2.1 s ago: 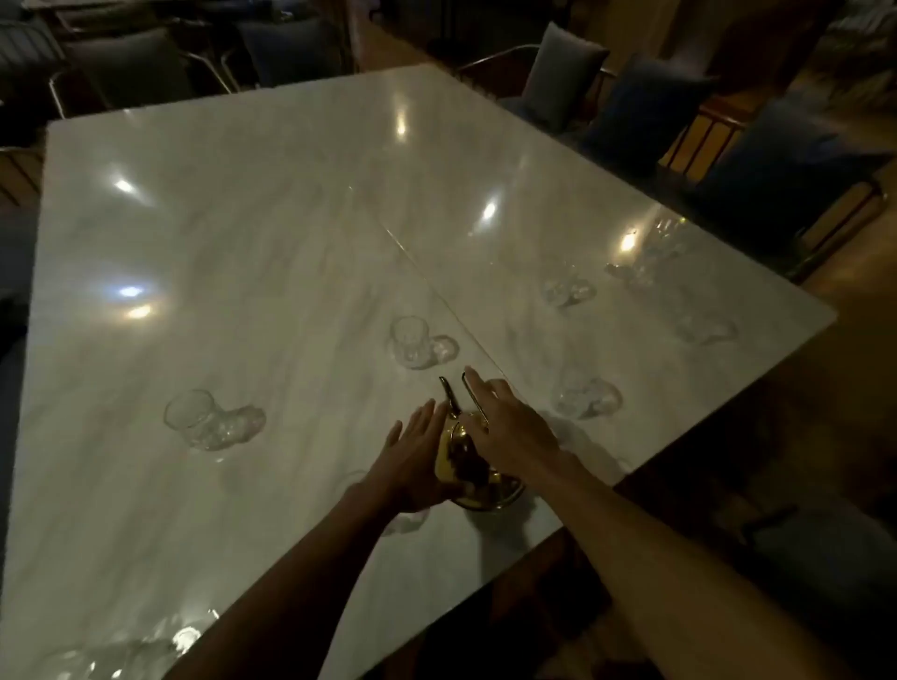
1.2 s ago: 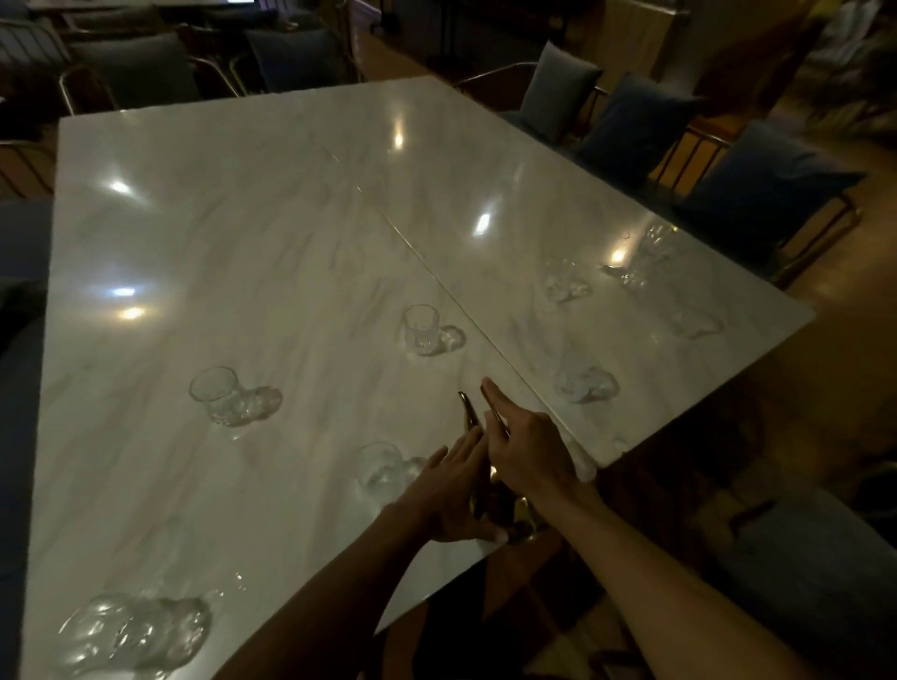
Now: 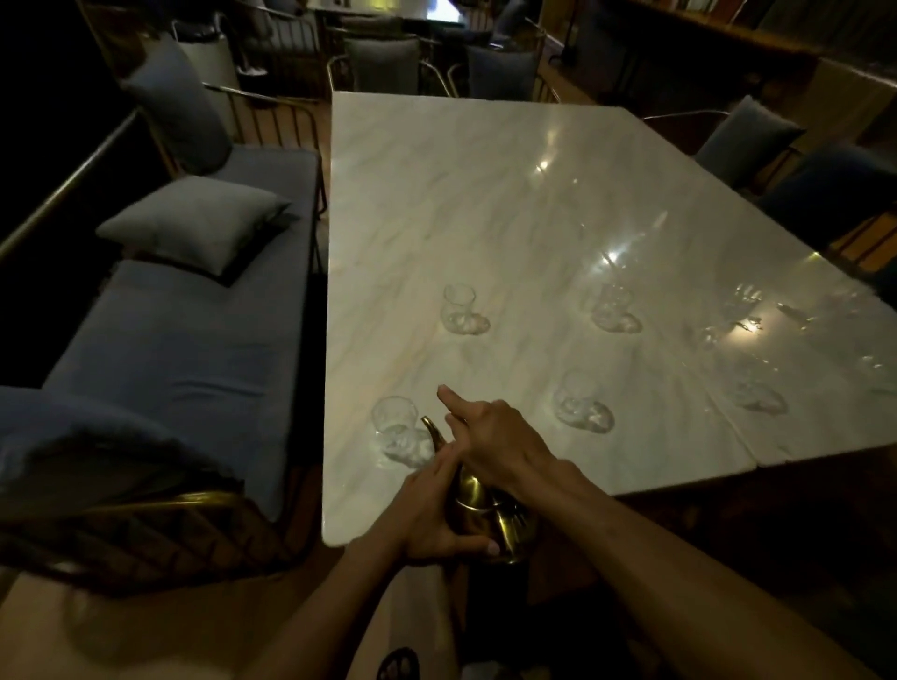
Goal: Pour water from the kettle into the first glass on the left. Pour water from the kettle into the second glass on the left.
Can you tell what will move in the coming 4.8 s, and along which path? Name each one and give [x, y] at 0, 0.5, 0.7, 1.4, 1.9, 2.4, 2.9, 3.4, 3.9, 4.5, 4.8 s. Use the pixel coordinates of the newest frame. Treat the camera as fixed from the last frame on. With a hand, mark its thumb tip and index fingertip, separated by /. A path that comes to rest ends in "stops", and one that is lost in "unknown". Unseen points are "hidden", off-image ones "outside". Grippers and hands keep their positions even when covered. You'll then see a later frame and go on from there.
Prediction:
brass kettle: [485, 506] [466, 480] [467, 473] [465, 474] [469, 477] [468, 478] [471, 480] [473, 483] [475, 464] [516, 362] [523, 318]
left hand: [504, 542]/[484, 444] [485, 512]/[459, 431] [484, 504]/[456, 425] [482, 506]/[456, 427] [483, 508]/[459, 430] [482, 509]/[459, 430] [486, 511]/[460, 429] [487, 515]/[462, 430] [494, 510]/[468, 414] [523, 394]/[508, 319] [529, 345]/[512, 287]
right hand: [448, 408]/[436, 375] [413, 392]/[399, 368] [408, 389]/[395, 367] [408, 390]/[395, 367] [411, 391]/[399, 366] [410, 390]/[398, 367] [412, 391]/[400, 366] [415, 392]/[403, 368] [443, 378]/[431, 347] [489, 269]/[482, 244] [494, 234]/[487, 217]

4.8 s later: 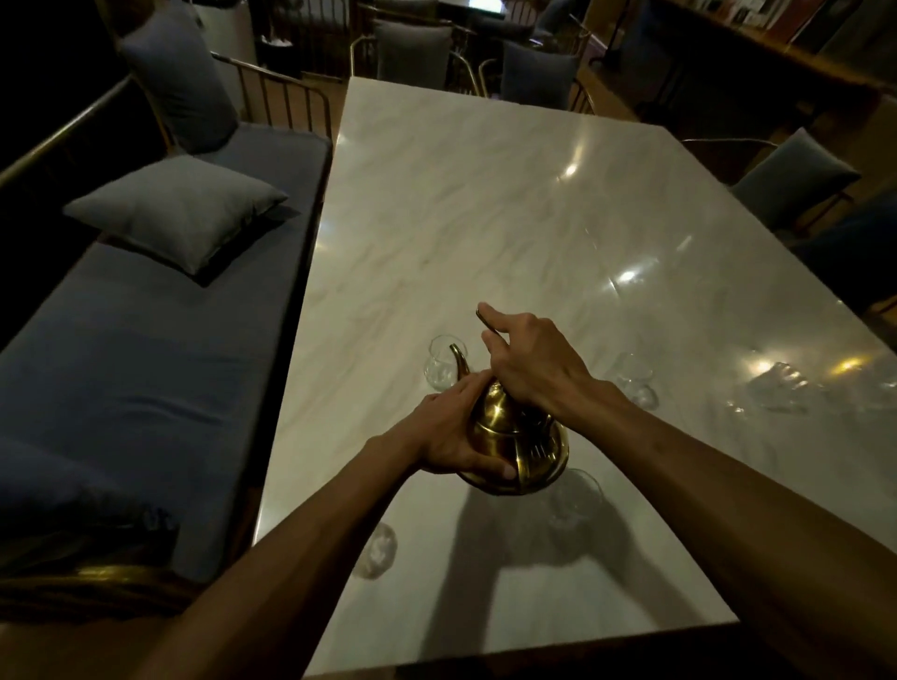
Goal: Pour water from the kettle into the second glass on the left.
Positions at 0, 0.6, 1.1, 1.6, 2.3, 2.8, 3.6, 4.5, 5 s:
brass kettle: [513, 433] [524, 392] [524, 391] [527, 391] [531, 391] [532, 391] [535, 392] [532, 390] [539, 403]
left hand: [516, 470]/[507, 374] [530, 425]/[513, 354] [534, 419]/[511, 355] [537, 419]/[513, 357] [539, 417]/[515, 357] [539, 417]/[517, 357] [542, 418]/[518, 355] [537, 421]/[518, 350] [542, 445]/[531, 351]
right hand: [486, 324]/[482, 294] [490, 306]/[479, 288] [487, 307]/[476, 289] [487, 307]/[475, 290] [488, 306]/[475, 288] [489, 306]/[475, 291] [490, 308]/[479, 291] [499, 299]/[487, 280] [535, 301]/[533, 269]

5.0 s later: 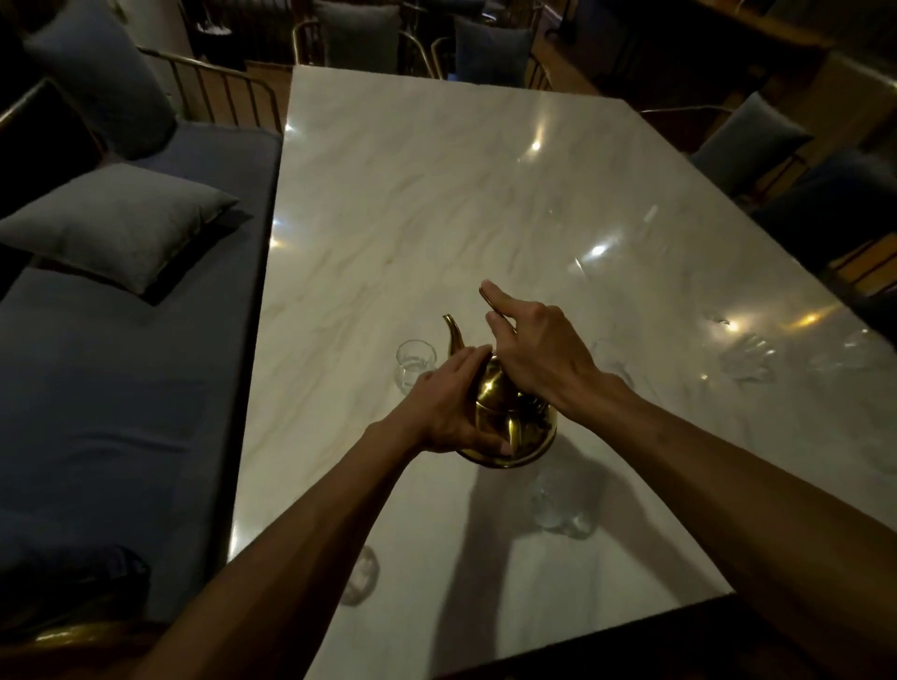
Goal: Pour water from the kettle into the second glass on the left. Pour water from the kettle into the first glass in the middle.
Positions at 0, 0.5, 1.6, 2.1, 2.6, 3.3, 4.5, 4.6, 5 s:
brass kettle: [506, 409] [580, 571] [681, 639] [696, 641] [704, 652] [702, 653] [690, 645] [688, 646] [679, 649]
left hand: [513, 452]/[495, 353] [582, 626]/[579, 467] outside/[652, 553] outside/[664, 553] outside/[672, 560] outside/[673, 561] outside/[670, 551] outside/[669, 552] outside/[661, 557]
right hand: [490, 306]/[486, 272] [592, 437]/[591, 387] [641, 507]/[621, 467] [637, 509]/[616, 467] [640, 513]/[621, 472] [638, 510]/[620, 469] [641, 503]/[620, 460] stops

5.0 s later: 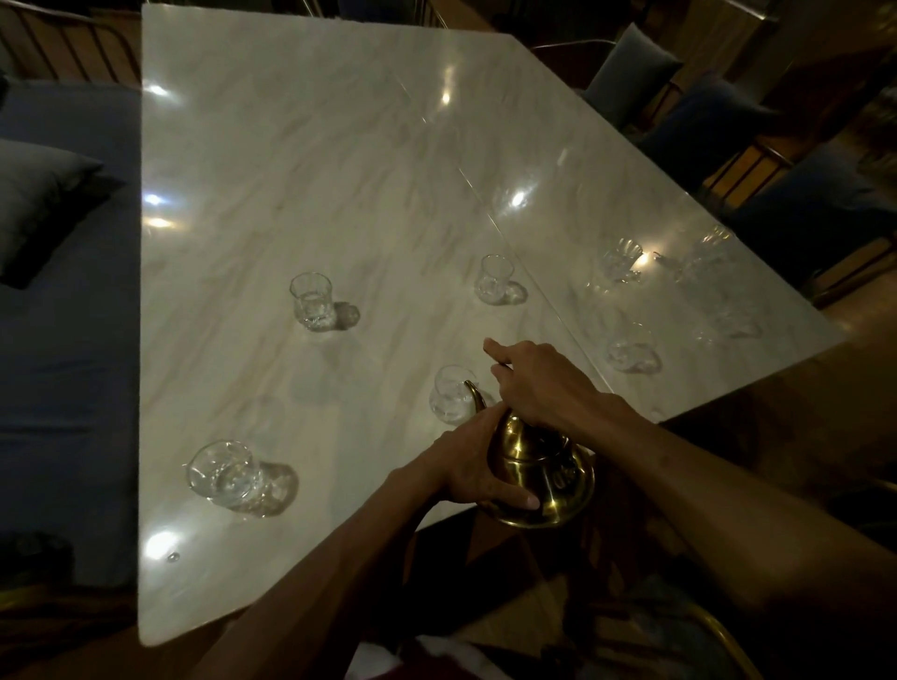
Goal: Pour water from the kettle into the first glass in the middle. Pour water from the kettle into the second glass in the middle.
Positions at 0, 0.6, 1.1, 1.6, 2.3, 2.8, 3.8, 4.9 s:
brass kettle: [535, 465] [552, 439] [592, 349] [592, 292] [578, 284] stops
left hand: [537, 505]/[528, 408] [558, 477]/[543, 378] [597, 373]/[579, 306] [590, 320]/[572, 263] [587, 299]/[561, 257] stops
right hand: [496, 360]/[485, 331] [548, 333]/[545, 300] [580, 252]/[574, 225] [567, 214]/[558, 196] [539, 219]/[527, 211] stops

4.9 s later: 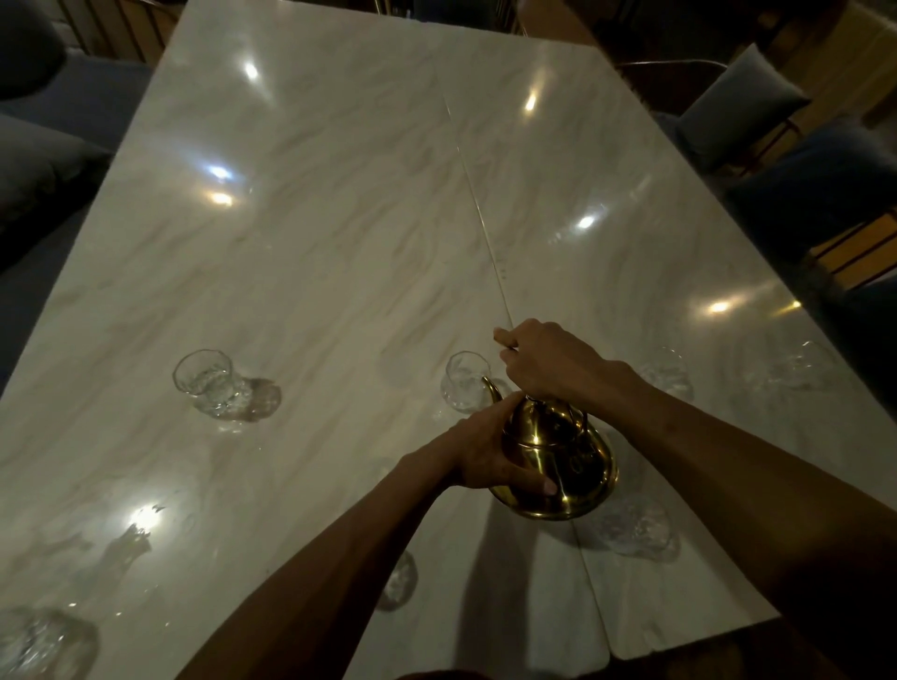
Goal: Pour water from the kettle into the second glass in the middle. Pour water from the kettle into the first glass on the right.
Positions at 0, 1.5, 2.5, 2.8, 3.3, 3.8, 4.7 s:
brass kettle: [552, 457] [602, 569] outside outside outside stops
left hand: [556, 485]/[544, 396] [590, 615]/[599, 468] outside outside/[753, 649] outside/[743, 614] outside/[743, 614] outside/[750, 618]
right hand: [505, 348]/[494, 325] [634, 457]/[644, 405] outside/[815, 615] [799, 626]/[776, 573] [765, 571]/[744, 545] [758, 564]/[737, 540] [755, 569]/[736, 545]

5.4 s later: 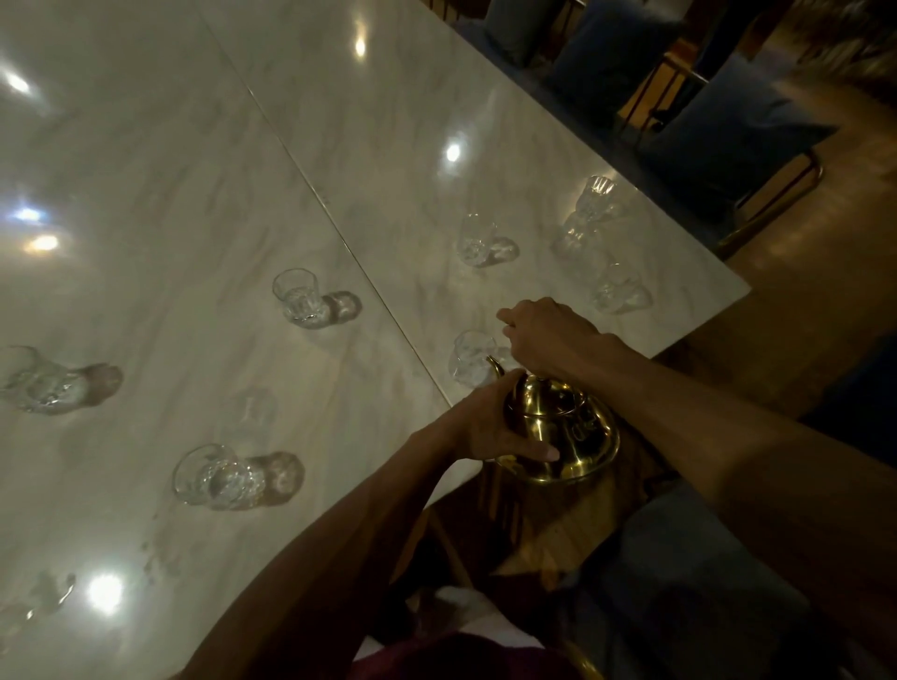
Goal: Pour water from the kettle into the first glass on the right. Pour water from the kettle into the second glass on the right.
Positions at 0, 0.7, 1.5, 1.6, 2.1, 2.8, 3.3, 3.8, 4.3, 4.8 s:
brass kettle: [556, 425] [556, 426] [553, 428] [551, 426] [560, 415] [571, 343] [571, 266] [562, 243] [559, 236] [559, 233]
left hand: [550, 450]/[538, 377] [547, 452]/[538, 376] [558, 460]/[538, 373] [558, 461]/[538, 373] [562, 446]/[541, 360] [579, 369]/[550, 292] [581, 282]/[550, 234] [560, 258]/[535, 222] [558, 249]/[534, 218] [556, 244]/[531, 213]
right hand: [515, 336]/[508, 330] [515, 334]/[506, 324] [520, 328]/[513, 321] [523, 328]/[514, 316] [530, 314]/[519, 286] [547, 234]/[539, 209] [533, 181]/[522, 173] [518, 179]/[500, 166] [510, 181]/[494, 174] [510, 179]/[493, 168]

